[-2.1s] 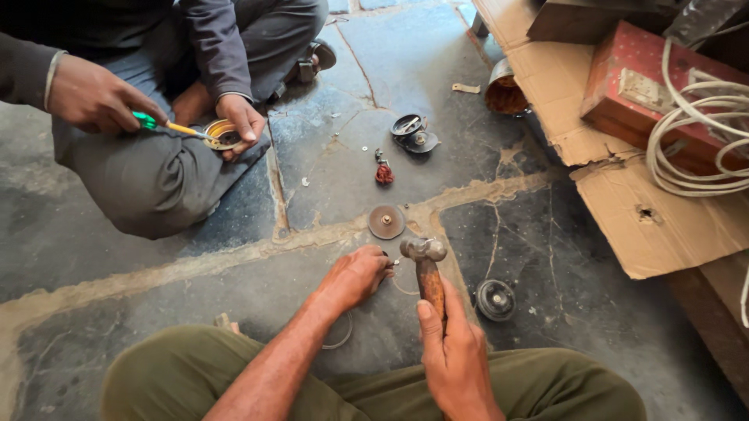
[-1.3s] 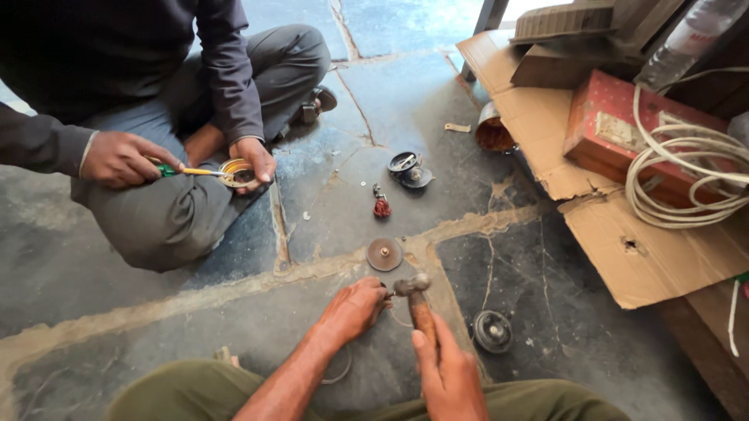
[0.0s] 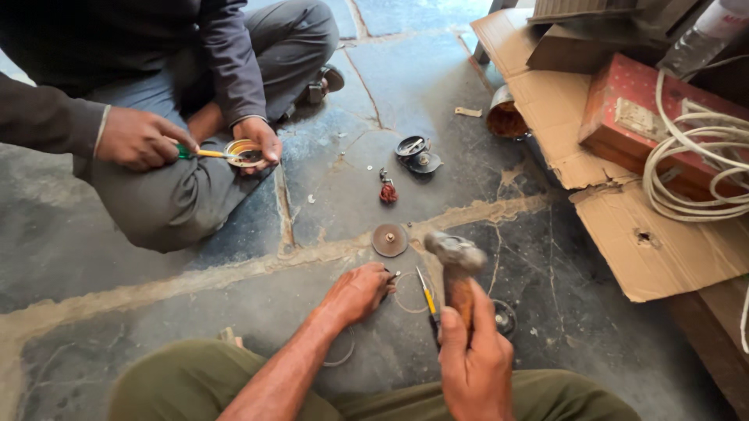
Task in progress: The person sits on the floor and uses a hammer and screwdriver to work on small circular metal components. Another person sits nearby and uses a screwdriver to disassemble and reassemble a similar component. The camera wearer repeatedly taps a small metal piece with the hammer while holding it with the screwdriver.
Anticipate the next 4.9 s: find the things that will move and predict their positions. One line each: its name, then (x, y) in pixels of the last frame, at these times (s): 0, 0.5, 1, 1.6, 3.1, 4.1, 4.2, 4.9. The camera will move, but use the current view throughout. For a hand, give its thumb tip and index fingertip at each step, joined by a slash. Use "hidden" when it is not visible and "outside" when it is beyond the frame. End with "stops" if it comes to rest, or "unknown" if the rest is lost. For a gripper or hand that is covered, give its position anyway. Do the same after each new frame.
ball-peen hammer with wooden handle: (458, 289) (454, 288) (446, 286) (483, 317) (422, 299) (453, 293) (452, 293) (424, 300)
right hand: (448, 306)/(460, 275) (451, 313)/(458, 285) (444, 320)/(457, 289) (471, 331)/(485, 301) (419, 319)/(429, 292) (449, 308)/(440, 299) (449, 309)/(440, 301) (421, 319)/(432, 290)

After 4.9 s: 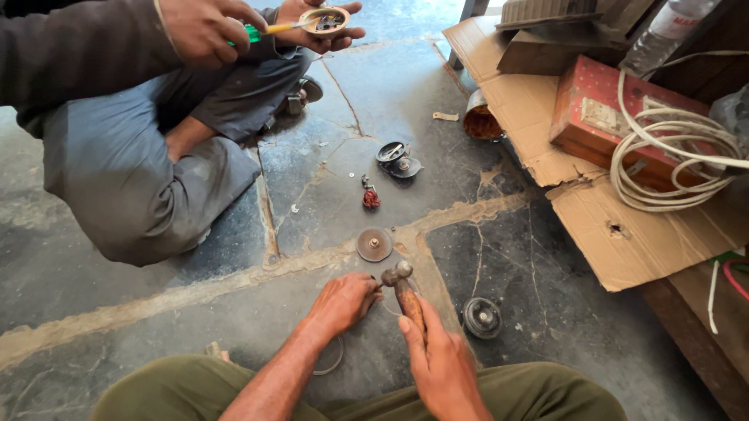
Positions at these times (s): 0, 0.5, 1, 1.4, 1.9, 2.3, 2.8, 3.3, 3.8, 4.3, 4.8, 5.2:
ball-peen hammer with wooden handle: (408, 302) (465, 309) (420, 298) (440, 292) (437, 293) (500, 331) (420, 293) (427, 294) (409, 301) (468, 319) (414, 300) (431, 294)
right hand: (406, 321)/(416, 292) (450, 330)/(464, 295) (419, 317)/(416, 307) (437, 309)/(427, 298) (427, 313)/(445, 279) (484, 340)/(499, 302) (418, 311)/(413, 307) (424, 306)/(413, 317) (403, 318)/(410, 301) (447, 330)/(461, 298) (412, 320)/(406, 310) (429, 310)/(420, 300)

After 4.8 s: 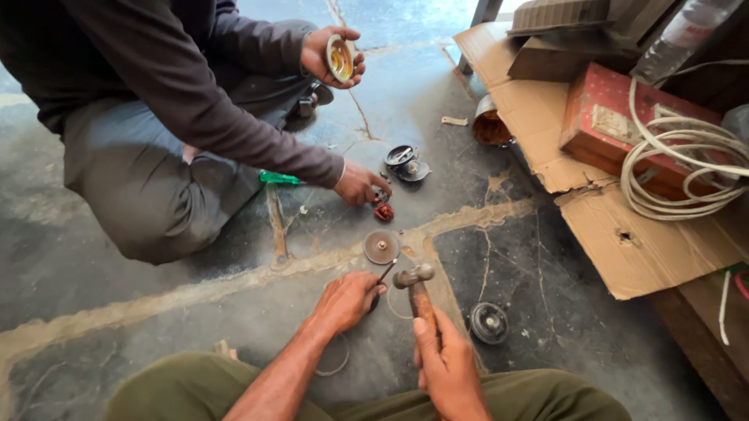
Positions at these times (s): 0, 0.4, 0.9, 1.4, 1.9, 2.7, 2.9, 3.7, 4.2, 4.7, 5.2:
ball-peen hammer with wooden handle: (421, 304) (439, 298) (436, 299) (414, 309) (430, 301) (424, 298) (469, 325) (438, 297) (409, 304) (445, 299) (423, 299)
right hand: (419, 324)/(413, 314) (436, 314)/(427, 303) (433, 314)/(422, 314) (411, 326)/(420, 302) (425, 317)/(420, 298) (426, 318)/(435, 293) (455, 339)/(465, 303) (434, 308)/(430, 290) (410, 323)/(421, 298) (440, 325)/(450, 300) (421, 314)/(425, 299)

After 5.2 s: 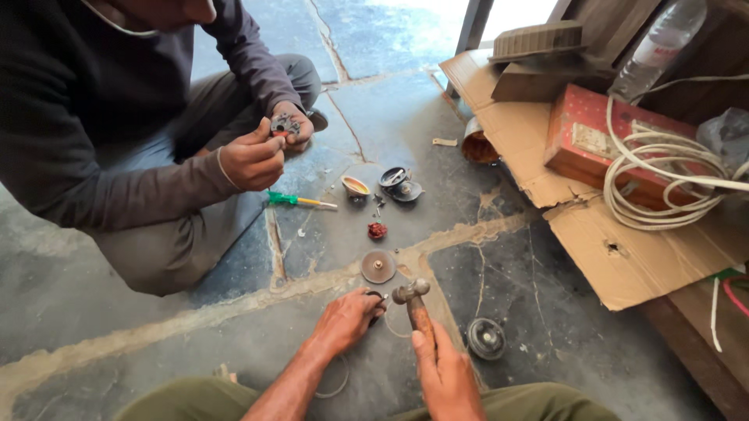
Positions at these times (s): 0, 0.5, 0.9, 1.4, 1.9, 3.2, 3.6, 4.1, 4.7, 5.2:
ball-peen hammer with wooden handle: (420, 318) (428, 314) (405, 318) (403, 319) (436, 313) (398, 317) (439, 308) (441, 311) (437, 310) (407, 321)
left hand: (378, 311)/(377, 310) (379, 311)/(379, 308) (380, 313)/(378, 310) (376, 312)/(377, 309) (378, 304)/(378, 304) (369, 317)/(377, 307) (377, 298)/(373, 299) (375, 300)/(377, 289) (379, 309)/(374, 303) (380, 313)/(375, 308)
right hand: (419, 334)/(423, 318) (428, 330)/(424, 317) (406, 334)/(416, 313) (410, 340)/(417, 316) (432, 326)/(424, 322) (401, 340)/(408, 324) (437, 326)/(427, 318) (439, 322)/(426, 327) (436, 323)/(424, 331) (407, 339)/(418, 311)

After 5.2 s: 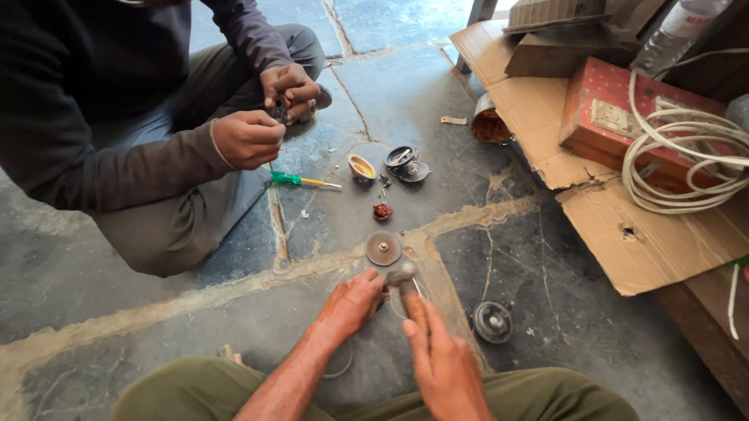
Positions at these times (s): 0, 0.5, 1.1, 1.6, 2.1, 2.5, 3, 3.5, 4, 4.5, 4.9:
ball-peen hammer with wooden handle: (413, 304) (424, 301) (432, 297) (417, 303) (458, 305) (415, 305) (456, 295) (414, 299) (417, 297) (443, 295) (410, 302)
right hand: (414, 323)/(424, 295) (423, 324)/(436, 292) (431, 317)/(436, 301) (416, 322)/(428, 291) (447, 329)/(460, 300) (415, 324)/(424, 297) (452, 312)/(457, 283) (416, 317)/(424, 294) (421, 316)/(429, 294) (443, 321)/(448, 295) (410, 321)/(418, 305)

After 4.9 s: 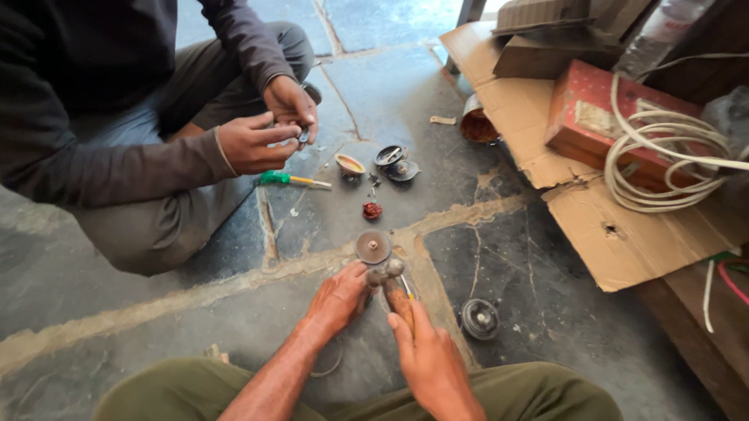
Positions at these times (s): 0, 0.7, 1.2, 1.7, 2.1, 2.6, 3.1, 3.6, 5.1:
ball-peen hammer with wooden handle: (398, 299) (503, 307) (398, 298) (474, 298) (492, 332) (428, 288) (463, 317) (429, 287) (412, 285)
right hand: (397, 319)/(406, 303) (500, 333)/(490, 307) (399, 321)/(409, 299) (468, 318)/(457, 301) (472, 342)/(477, 313) (424, 307)/(422, 303) (441, 329)/(453, 300) (425, 308)/(432, 294) (409, 306)/(418, 290)

